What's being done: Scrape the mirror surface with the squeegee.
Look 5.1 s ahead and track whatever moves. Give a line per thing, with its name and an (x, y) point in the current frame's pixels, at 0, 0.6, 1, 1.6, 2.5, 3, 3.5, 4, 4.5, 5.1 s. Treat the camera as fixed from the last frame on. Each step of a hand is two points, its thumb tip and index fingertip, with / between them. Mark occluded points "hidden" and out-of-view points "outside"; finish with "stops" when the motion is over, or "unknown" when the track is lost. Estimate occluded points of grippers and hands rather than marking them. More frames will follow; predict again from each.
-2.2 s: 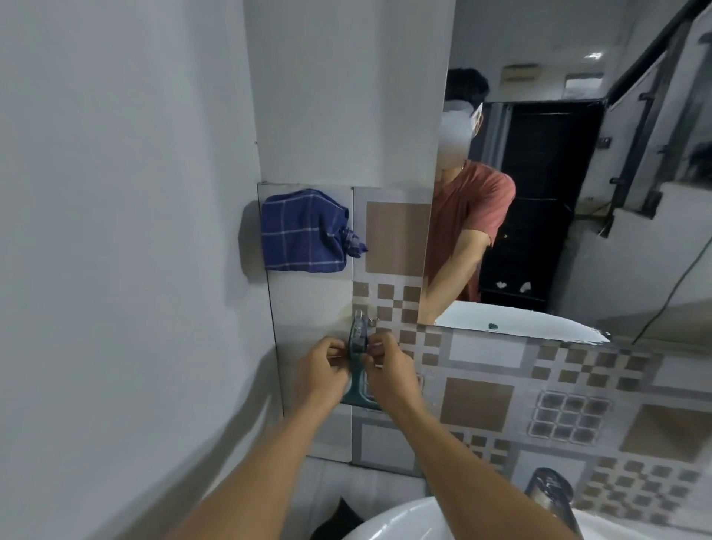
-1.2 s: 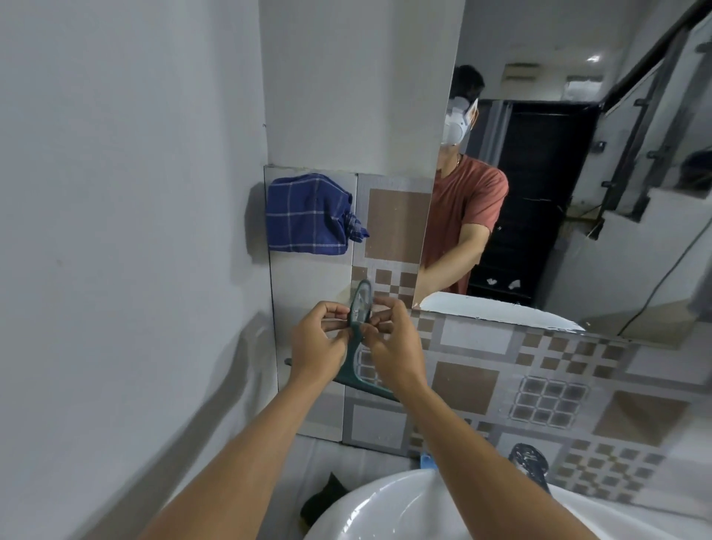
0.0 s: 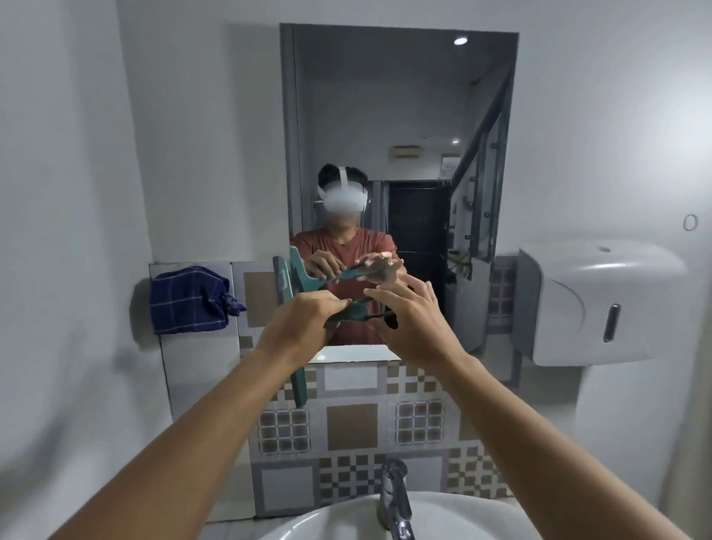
teal squeegee: (314, 317) (341, 187) (330, 118) (320, 105) (406, 107) (443, 101) (462, 118) (467, 136) (458, 175) (413, 201)
left hand: (338, 315)/(350, 297) (355, 286)/(354, 276) (352, 261)/(346, 216) (352, 251)/(349, 211) (351, 260)/(347, 216) (351, 260)/(347, 215) (349, 265)/(347, 219) (346, 263)/(346, 220) (331, 307)/(334, 256) (328, 318)/(333, 264)
right hand: (370, 319)/(369, 285) (382, 208)/(379, 182) (368, 124)/(361, 102) (349, 97)/(340, 83) (438, 121)/(435, 102) (471, 122)/(479, 113) (483, 153)/(489, 145) (476, 177)/(478, 164) (446, 214)/(454, 206) (379, 222)/(399, 217)

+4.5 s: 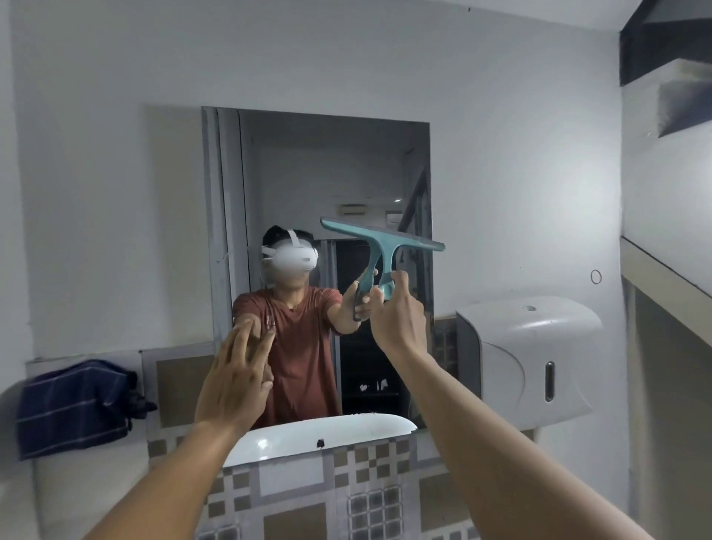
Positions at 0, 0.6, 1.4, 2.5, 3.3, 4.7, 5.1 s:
teal squeegee: (386, 247) (345, 274) (274, 273) (346, 286) (382, 288) (357, 352) (303, 363)
left hand: (264, 393)/(266, 334) (261, 406)/(265, 343) (259, 406)/(254, 348) (259, 389)/(254, 349) (266, 315)/(267, 270) (247, 292)/(254, 259) (241, 286)/(249, 255)
right hand: (379, 285)/(387, 276) (311, 297)/(332, 289) (258, 318)/(278, 284) (390, 304)/(369, 279) (418, 318)/(405, 288) (328, 383)/(361, 362) (267, 404)/(301, 374)

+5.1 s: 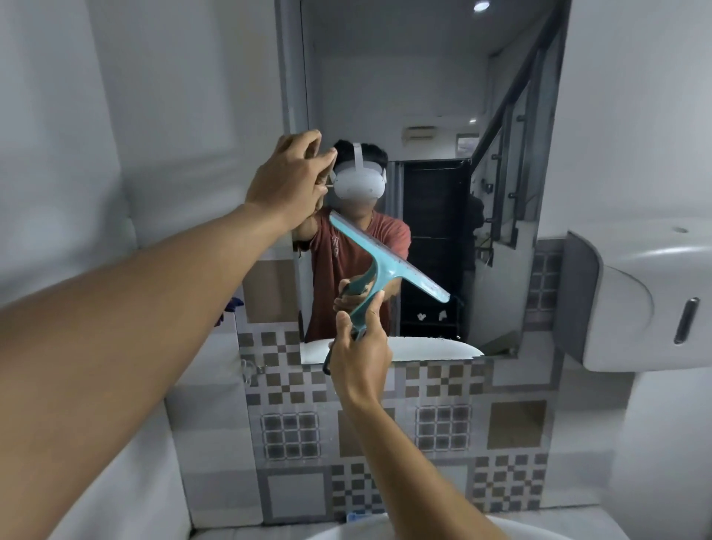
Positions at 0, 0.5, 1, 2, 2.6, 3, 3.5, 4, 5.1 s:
teal squeegee: (384, 273) (380, 273) (351, 287) (437, 283) (480, 291) (492, 313) (475, 344) (459, 353) (357, 377)
left hand: (319, 186)/(327, 150) (317, 186)/(326, 149) (316, 189)/(326, 151) (345, 273)/(344, 211) (344, 272)/(346, 212) (345, 272)/(347, 212) (345, 267)/(346, 214) (334, 258)/(339, 209) (334, 258)/(339, 208)
right hand: (347, 309)/(381, 284) (338, 311)/(377, 285) (327, 338)/(355, 298) (478, 321)/(463, 283) (512, 336)/(510, 293) (513, 359)/(517, 321) (464, 390)/(482, 357) (434, 390)/(458, 363) (329, 422)/(360, 389)

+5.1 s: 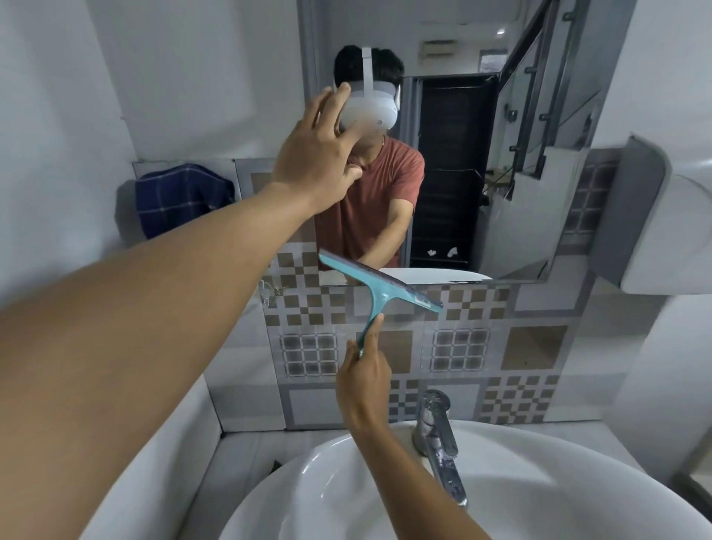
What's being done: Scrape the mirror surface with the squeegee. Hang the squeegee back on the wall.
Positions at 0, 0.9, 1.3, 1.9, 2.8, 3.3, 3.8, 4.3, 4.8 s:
teal squeegee: (379, 297) (388, 326) (421, 334) (428, 347) (361, 341) (283, 365) (264, 345) stops
left hand: (356, 168)/(363, 106) (363, 196)/(363, 131) (403, 304)/(415, 273) (429, 333)/(438, 326) (346, 273)/(347, 228) (272, 314)/(273, 268) (257, 311)/(255, 273) (268, 326)/(258, 290) (204, 249)/(213, 238)
right hand: (350, 340)/(382, 309) (398, 368)/(399, 356) (450, 366)/(449, 346) (484, 312)/(484, 291) (363, 245)/(359, 208) (304, 307)/(283, 267) (280, 303)/(262, 270) (284, 318)/(271, 288) (247, 229)/(241, 210)

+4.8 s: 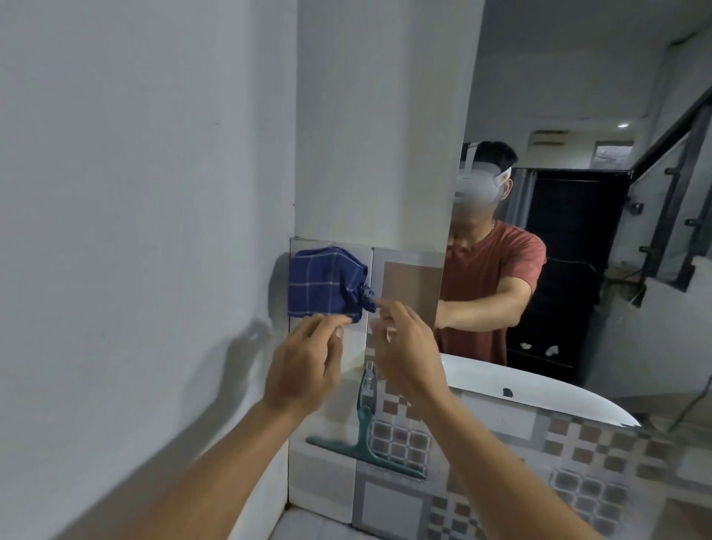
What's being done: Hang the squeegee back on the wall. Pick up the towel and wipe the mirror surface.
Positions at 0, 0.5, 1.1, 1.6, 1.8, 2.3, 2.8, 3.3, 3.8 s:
blue plaid towel: (327, 283) (336, 283) (355, 279) (481, 286) (549, 263) (646, 145) (666, 28) outside (553, 5)
left hand: (338, 331)/(345, 321) (322, 267)/(322, 248) (348, 248)/(340, 225) (477, 241)/(473, 236) (544, 210)/(544, 203) (687, 70)/(709, 67) (565, 96)/(544, 68) (537, 173)/(524, 112) (536, 173)/(522, 114)
right hand: (377, 317)/(373, 297) (352, 279)/(347, 271) (383, 280)/(380, 259) (522, 250)/(512, 238) (594, 217)/(587, 194) (692, 102)/outside (678, 30)/outside (574, 3)/outside (505, 30)/outside

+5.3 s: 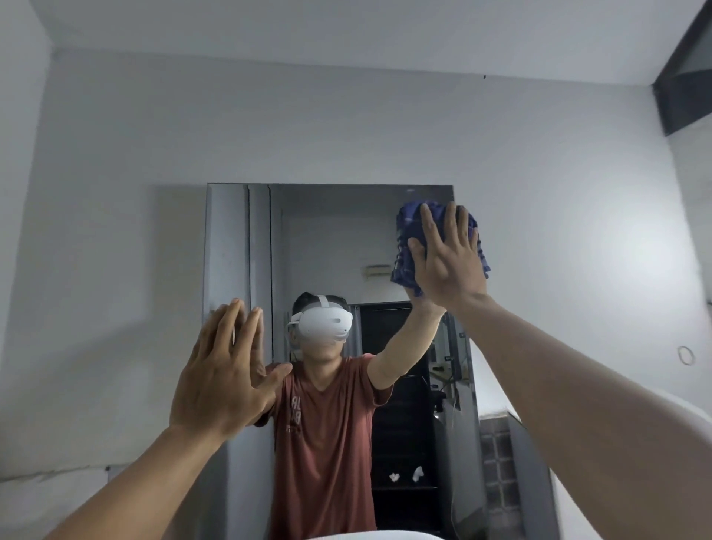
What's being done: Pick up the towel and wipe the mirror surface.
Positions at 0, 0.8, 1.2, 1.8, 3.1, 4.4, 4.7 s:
blue plaid towel: (438, 248) (376, 283) (306, 269) (256, 331) (435, 342) (272, 395) (257, 450)
left hand: (286, 365)/(251, 311) (276, 457)/(251, 395) (260, 501)/(244, 434) (259, 497)/(242, 435) (248, 516)/(263, 429) (269, 310)/(272, 268) (271, 311)/(273, 267)
right hand: (416, 238)/(429, 206) (335, 286)/(352, 247) (262, 274)/(273, 233) (227, 355)/(212, 319) (406, 340)/(419, 304) (242, 418)/(235, 372) (230, 485)/(211, 442)

